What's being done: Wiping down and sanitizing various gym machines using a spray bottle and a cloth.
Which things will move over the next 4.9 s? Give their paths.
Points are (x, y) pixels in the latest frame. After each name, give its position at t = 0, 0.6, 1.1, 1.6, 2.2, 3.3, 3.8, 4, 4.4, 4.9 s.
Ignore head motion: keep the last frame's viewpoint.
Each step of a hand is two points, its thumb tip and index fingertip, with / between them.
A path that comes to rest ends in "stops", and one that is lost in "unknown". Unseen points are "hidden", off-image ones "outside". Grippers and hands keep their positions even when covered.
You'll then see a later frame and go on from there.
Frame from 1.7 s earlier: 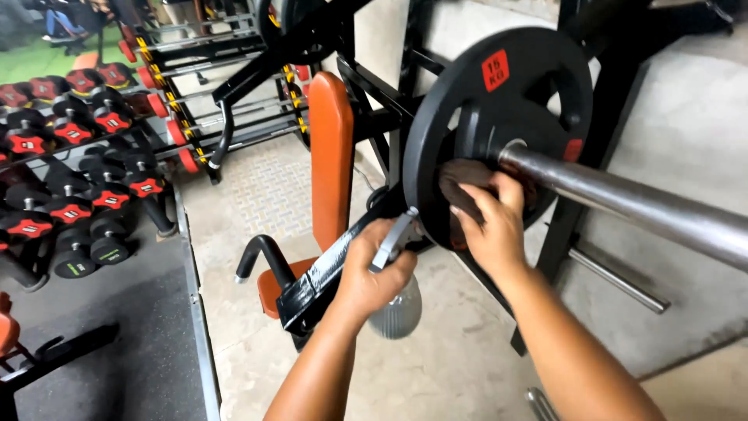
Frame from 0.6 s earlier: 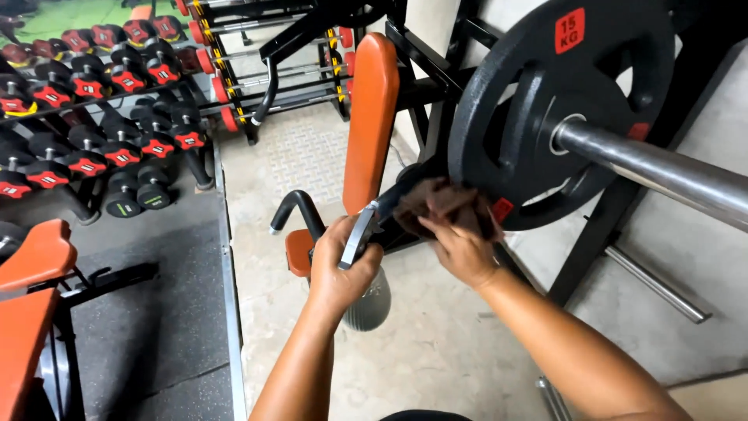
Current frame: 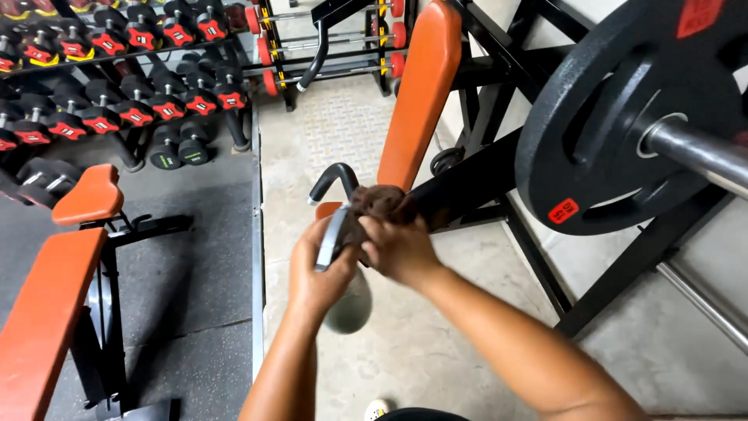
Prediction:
clear spray bottle with grey trigger: (344, 281) (336, 304) (286, 405) outside (289, 406) (237, 253) (219, 275) (216, 274) (257, 291) (351, 407)
brown cleaning cloth: (381, 207) (375, 206) (401, 257) (335, 273) (312, 273) (321, 232) (302, 204) (283, 231) (300, 251) (441, 413)
left hand: (352, 243)/(347, 214) (344, 265)/(338, 245) (286, 369)/(276, 336) (345, 392)/(336, 353) (295, 366)/(293, 330) (248, 231)/(255, 216) (229, 256)/(238, 238) (227, 255)/(236, 236) (274, 274)/(283, 264) (375, 412)/(399, 400)
right hand: (365, 246)/(367, 218) (347, 256)/(346, 229) (428, 283)/(406, 273) (354, 309)/(336, 297) (330, 265)/(311, 252) (329, 230)/(326, 221) (288, 199)/(316, 199) (273, 225)/(300, 214) (299, 266)/(308, 242) outside

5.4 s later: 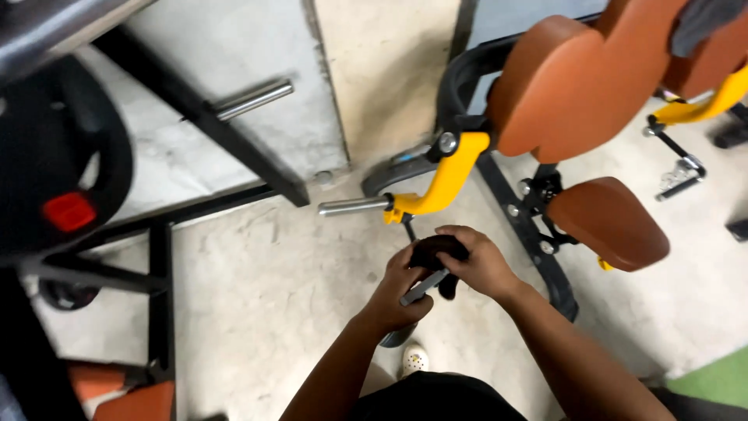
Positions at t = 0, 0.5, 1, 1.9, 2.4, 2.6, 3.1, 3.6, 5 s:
clear spray bottle with grey trigger: (409, 310) (458, 237) (440, 216) (436, 227) (434, 228) (429, 233) (427, 256) outside hidden
brown cleaning cloth: (438, 255) (492, 237) (492, 161) (478, 234) (467, 236) (450, 244) (449, 259) outside hidden
left hand: (423, 299)/(435, 274) (474, 227)/(477, 204) (453, 202)/(456, 183) (454, 218)/(459, 209) (450, 222)/(457, 208) (443, 228)/(453, 214) (447, 254)/(458, 241) outside unknown
right hand: (442, 257)/(439, 231) (510, 219)/(502, 207) (486, 178)/(479, 156) (479, 244)/(479, 230) (460, 236)/(465, 241) (456, 236)/(450, 237) (455, 255)/(463, 255) outside unknown

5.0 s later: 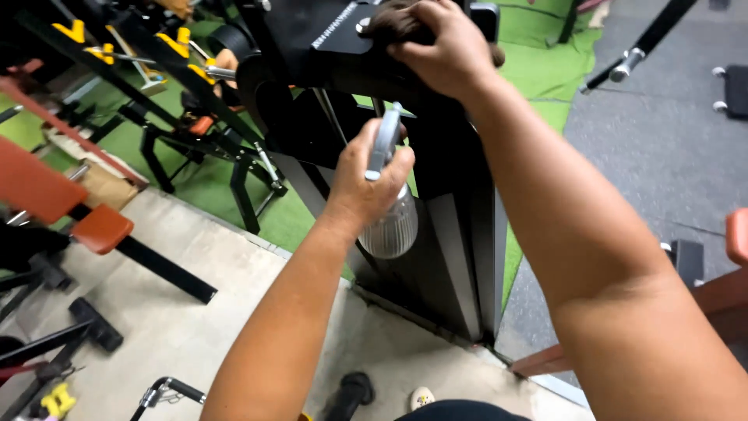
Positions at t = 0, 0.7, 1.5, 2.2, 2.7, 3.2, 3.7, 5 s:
clear spray bottle with grey trigger: (388, 196) (390, 135) (375, 120) (409, 234) (391, 243) (387, 265) (398, 242) (407, 218)
brown cleaning cloth: (400, 26) (485, 110) (425, 33) (459, 185) (431, 145) (451, 217) (410, 67) (433, 65)
left hand: (407, 153)/(399, 132) (439, 66)/(431, 82) (406, 37)/(383, 58) (422, 198)/(415, 195) (397, 217)/(393, 211) (397, 248)/(401, 234) (403, 223)/(404, 203) (416, 192)/(414, 172)
right hand: (394, 52)/(409, 13) (470, 146)/(493, 113) (378, 61)/(391, 16) (450, 182)/(449, 183) (416, 176)/(437, 151) (445, 216)/(442, 219) (411, 121)/(426, 76) (442, 108)/(438, 70)

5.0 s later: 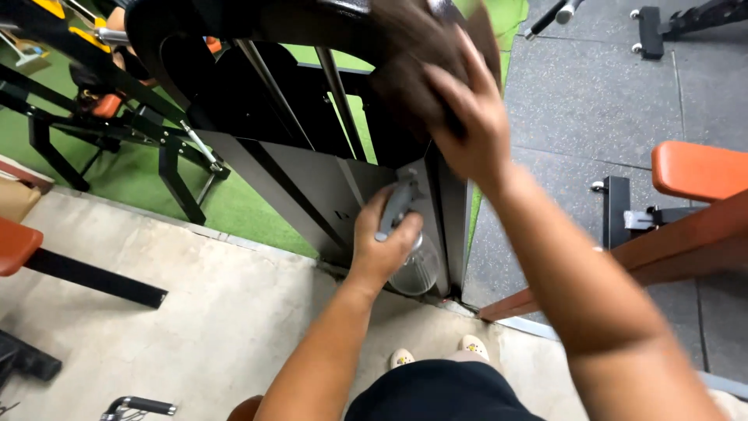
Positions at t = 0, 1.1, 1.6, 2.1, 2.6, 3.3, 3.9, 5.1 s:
clear spray bottle with grey trigger: (408, 243) (406, 238) (406, 300) (409, 306) (410, 311) (360, 300) (370, 323) (299, 303)
brown cleaning cloth: (421, 64) outside (448, 224) (476, 146) (456, 256) (405, 162) (410, 243) (386, 273)
left hand: (414, 214)/(405, 188) (413, 184)/(402, 163) (411, 273)/(406, 248) (416, 283)/(410, 259) (414, 283)/(410, 263) (352, 276)/(345, 256) (367, 291)/(360, 275) (300, 276)/(292, 255)
right hand: (434, 115)/(430, 73) (303, 47)/outside (427, 251)/(430, 235) (468, 181)/(457, 167) (447, 262)/(453, 248) (407, 180)/(386, 166) (410, 272)/(400, 256) (397, 252)/(397, 247)

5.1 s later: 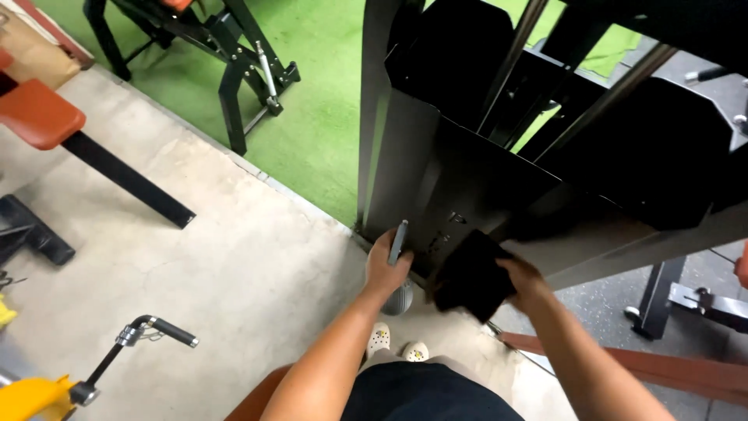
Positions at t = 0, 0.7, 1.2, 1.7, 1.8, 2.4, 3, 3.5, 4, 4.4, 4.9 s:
clear spray bottle with grey trigger: (396, 276) (414, 254) (360, 211) (333, 152) (328, 144) (320, 125) (318, 115) (303, 70) (311, 123) (306, 140) (314, 132)
brown cleaning cloth: (472, 275) (484, 227) (430, 220) (419, 149) (408, 129) (394, 96) (364, 90) (401, 9) (457, 47) (461, 68) (469, 34)
left hand: (408, 249)/(401, 225) (427, 233)/(423, 222) (376, 202)/(381, 182) (348, 150)/(362, 127) (345, 137)/(358, 116) (335, 109)/(345, 89) (333, 97)/(347, 79) (314, 56)/(340, 36) (329, 119)/(356, 104) (323, 138)/(353, 123) (333, 125)/(357, 109)
right hand: (494, 257)/(491, 252) (460, 220)/(458, 230) (405, 236)/(406, 235) (417, 160)/(421, 168) (407, 132)/(414, 135) (379, 111)/(381, 103) (352, 106)/(351, 83) (361, 33)/(385, 28) (420, 62)/(454, 61) (428, 80)/(455, 83) (430, 56)/(456, 45)

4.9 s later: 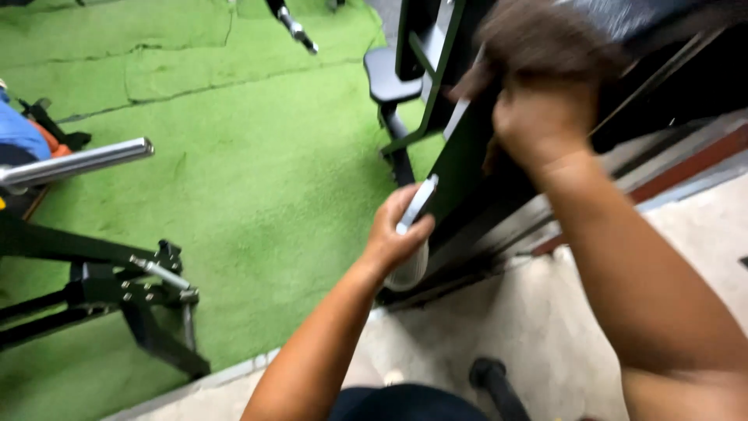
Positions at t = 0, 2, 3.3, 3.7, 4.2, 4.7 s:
clear spray bottle with grey trigger: (409, 243) (368, 168) (288, 196) (295, 183) (318, 178) (343, 167)
brown cleaning cloth: (538, 47) hidden (329, 188) (298, 212) (350, 236) (392, 204)
left hand: (429, 219)/(426, 187) (393, 157)/(408, 132) (293, 208)/(311, 215) (298, 196)/(313, 205) (331, 184)/(352, 191) (359, 164)/(377, 163)

